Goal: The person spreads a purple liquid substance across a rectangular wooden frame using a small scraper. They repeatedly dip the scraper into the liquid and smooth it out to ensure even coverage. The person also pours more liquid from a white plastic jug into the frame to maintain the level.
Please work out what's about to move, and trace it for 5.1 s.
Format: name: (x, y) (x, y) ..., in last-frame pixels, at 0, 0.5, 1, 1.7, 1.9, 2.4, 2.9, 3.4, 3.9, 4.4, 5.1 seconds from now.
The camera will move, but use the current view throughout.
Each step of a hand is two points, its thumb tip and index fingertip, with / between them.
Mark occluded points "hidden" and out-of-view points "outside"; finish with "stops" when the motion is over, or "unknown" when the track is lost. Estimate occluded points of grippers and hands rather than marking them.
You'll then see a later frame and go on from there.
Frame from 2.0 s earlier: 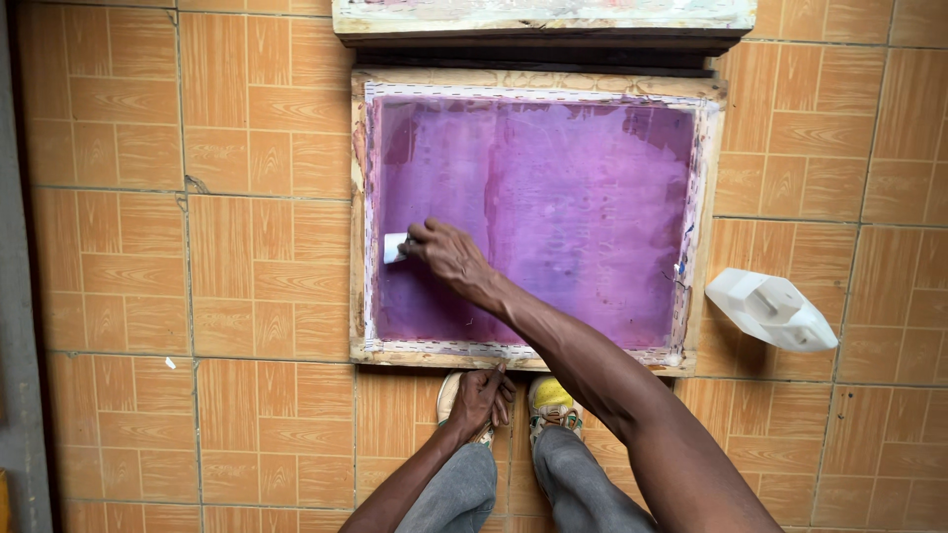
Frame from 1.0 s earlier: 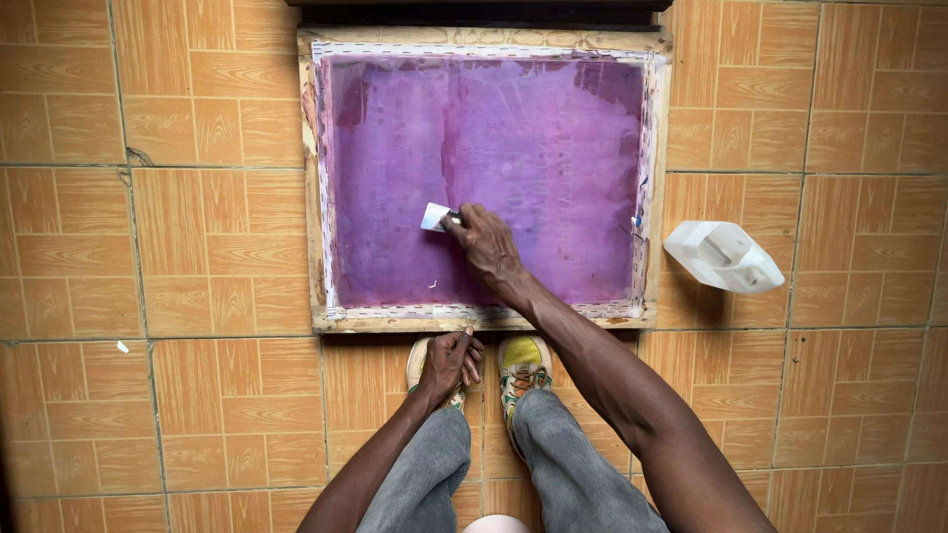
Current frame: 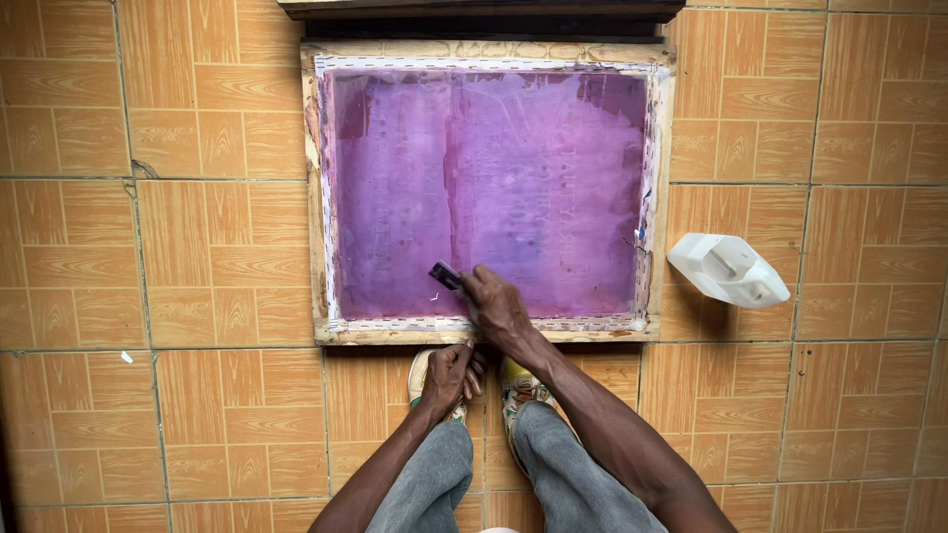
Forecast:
black and white plastic card scraper: (449, 278) (586, 245) (642, 261) (652, 255) (649, 261) (642, 244) (524, 247) (578, 260) (543, 276) (470, 269) (507, 249)
right hand: (464, 295)/(462, 286) (595, 256)/(595, 245) (636, 275)/(637, 261) (651, 265)/(656, 253) (650, 272)/(653, 260) (643, 258)/(644, 246) (528, 270)/(525, 252) (584, 272)/(587, 263) (546, 288)/(555, 285) (478, 280)/(483, 273) (513, 260)/(519, 253)

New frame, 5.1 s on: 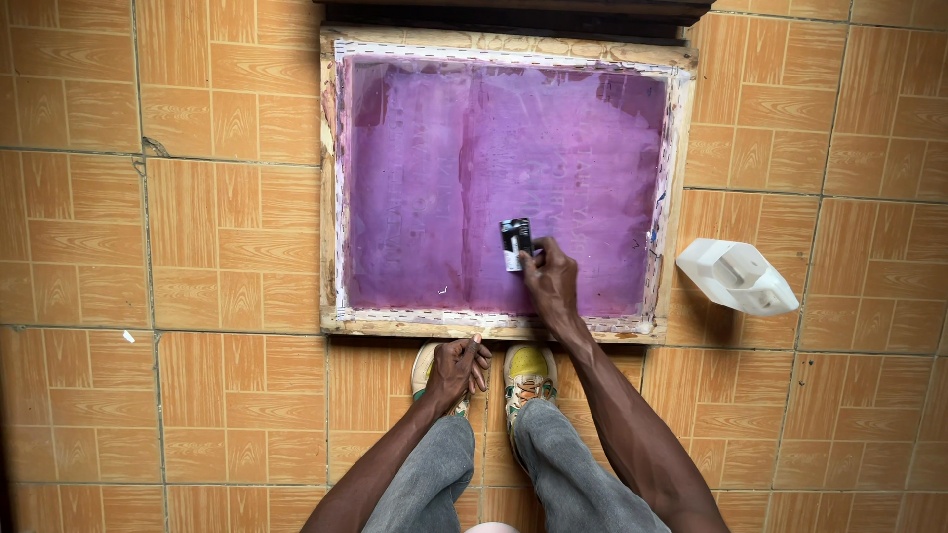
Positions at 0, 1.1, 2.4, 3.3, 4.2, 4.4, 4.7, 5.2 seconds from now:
black and white plastic card scraper: (515, 244) (458, 251) (467, 252) (634, 209) (438, 261) (424, 282) (453, 272) (575, 231)
right hand: (521, 255)/(527, 249) (470, 258)/(472, 251) (480, 259)/(485, 251) (630, 220)/(632, 214) (452, 287)/(445, 268) (439, 296)/(427, 277) (464, 286)/(455, 255) (577, 245)/(593, 212)

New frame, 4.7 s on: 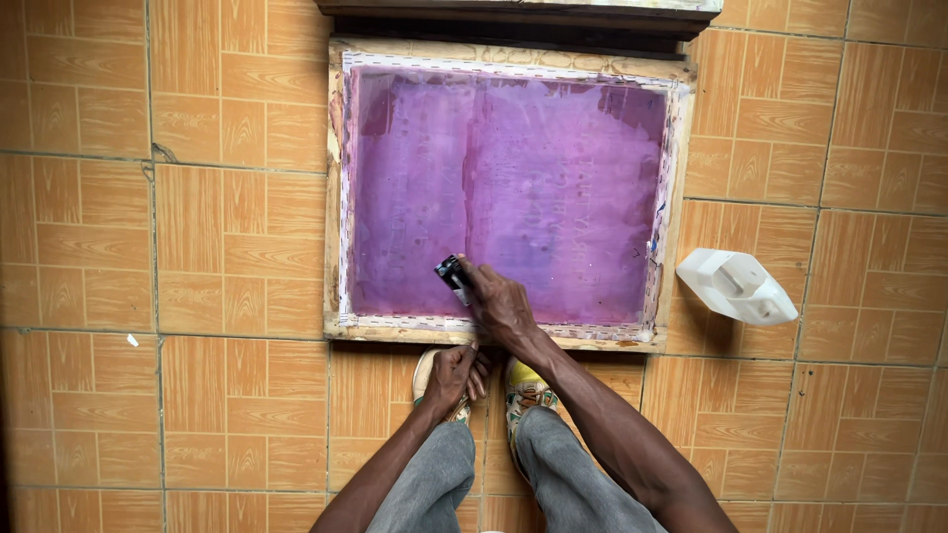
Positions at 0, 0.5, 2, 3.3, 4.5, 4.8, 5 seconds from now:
black and white plastic card scraper: (455, 278) (576, 238) (422, 276) (625, 250) (423, 290) (452, 270) (513, 242)
right hand: (466, 292)/(457, 261) (578, 252)/(593, 219) (439, 295)/(422, 269) (629, 259)/(655, 226) (430, 305)/(418, 273) (459, 284)/(448, 244) (517, 260)/(521, 218)

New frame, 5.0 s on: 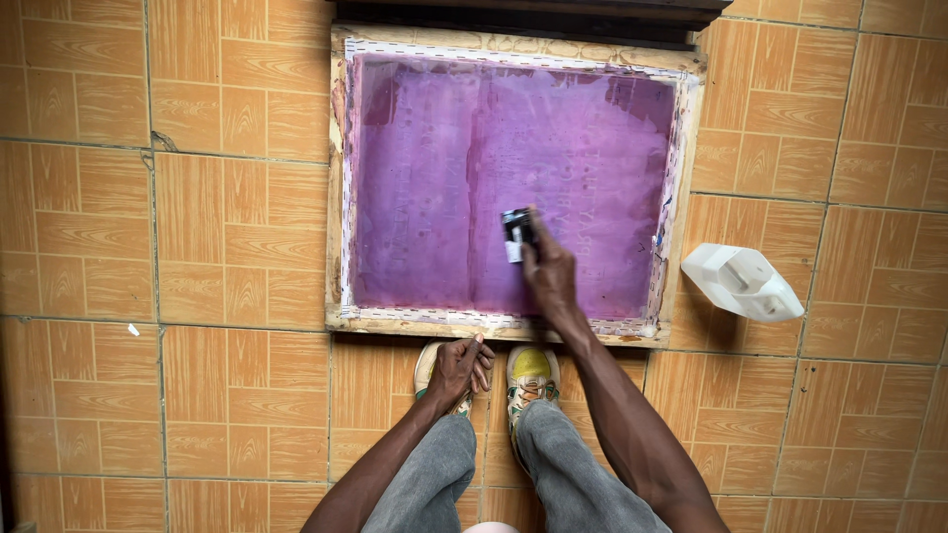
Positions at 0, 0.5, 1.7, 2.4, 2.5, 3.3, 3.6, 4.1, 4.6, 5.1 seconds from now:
black and white plastic card scraper: (518, 234) (638, 214) (409, 267) (500, 197) (540, 184) (583, 181) (491, 173) (401, 267) (448, 198) (603, 169)
right hand: (522, 253)/(527, 210) (637, 223)/(663, 192) (435, 286)/(415, 268) (505, 214)/(505, 172) (543, 203)/(551, 160) (583, 195)/(612, 165) (495, 190)/(503, 148) (419, 286)/(400, 253) (456, 215)/(450, 172) (606, 181)/(639, 147)

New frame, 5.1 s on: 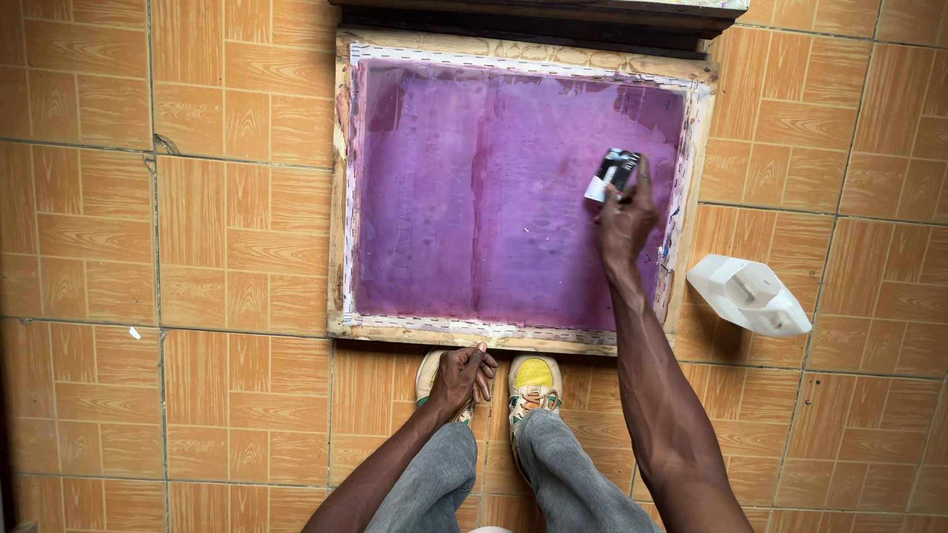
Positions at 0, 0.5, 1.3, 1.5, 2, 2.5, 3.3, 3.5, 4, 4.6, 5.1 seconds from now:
black and white plastic card scraper: (612, 176) (603, 178) (459, 173) (524, 144) (463, 164) (402, 272) (551, 172) (609, 161) (587, 133) (416, 196) (409, 231)
left hand: (485, 345)/(496, 369) (487, 346)/(497, 371) (488, 346)/(498, 371) (490, 354)/(497, 374) (495, 377)/(482, 389) stops
right hand: (615, 188)/(649, 155) (604, 191)/(636, 161) (478, 194)/(453, 159) (528, 164)/(523, 139) (474, 188)/(461, 172) (426, 282)/(403, 263) (555, 189)/(569, 145) (609, 173)/(636, 133) (581, 161)/(584, 131) (431, 220)/(422, 203) (427, 246)/(409, 215)

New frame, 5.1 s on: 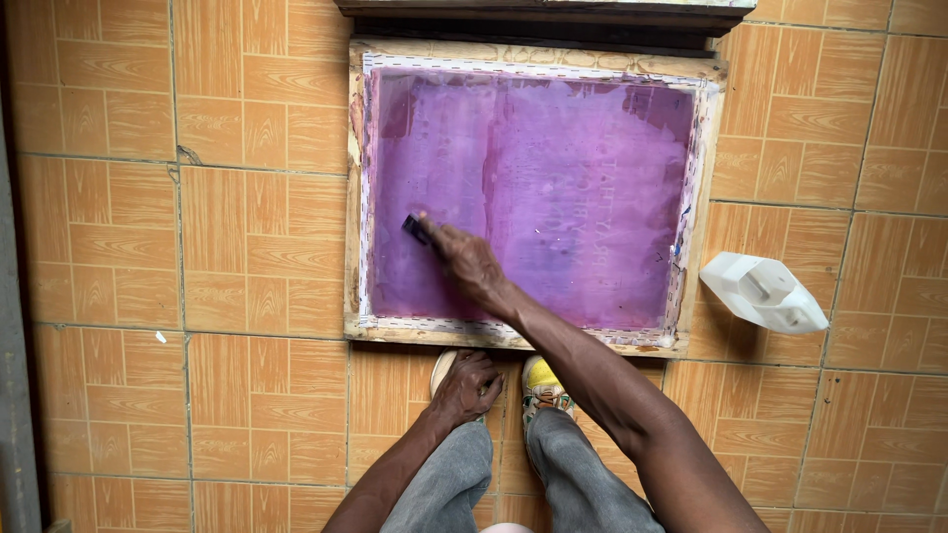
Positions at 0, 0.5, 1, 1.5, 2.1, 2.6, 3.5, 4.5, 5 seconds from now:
black and white plastic card scraper: (419, 232) (552, 172) (572, 234) (630, 296) (629, 317) stops
white plastic jug: (763, 292) (763, 292) (763, 292) (763, 292) (763, 292) (759, 292) (762, 286) (603, 236) (574, 231)
right hand: (438, 247)/(419, 217) (556, 188)/(570, 152) (573, 246)/(585, 240) (632, 308)/(643, 307) (671, 334)/(687, 338) (797, 312)/(830, 293) (820, 309)/(829, 289) (639, 221)/(636, 206) (592, 199)/(592, 191)

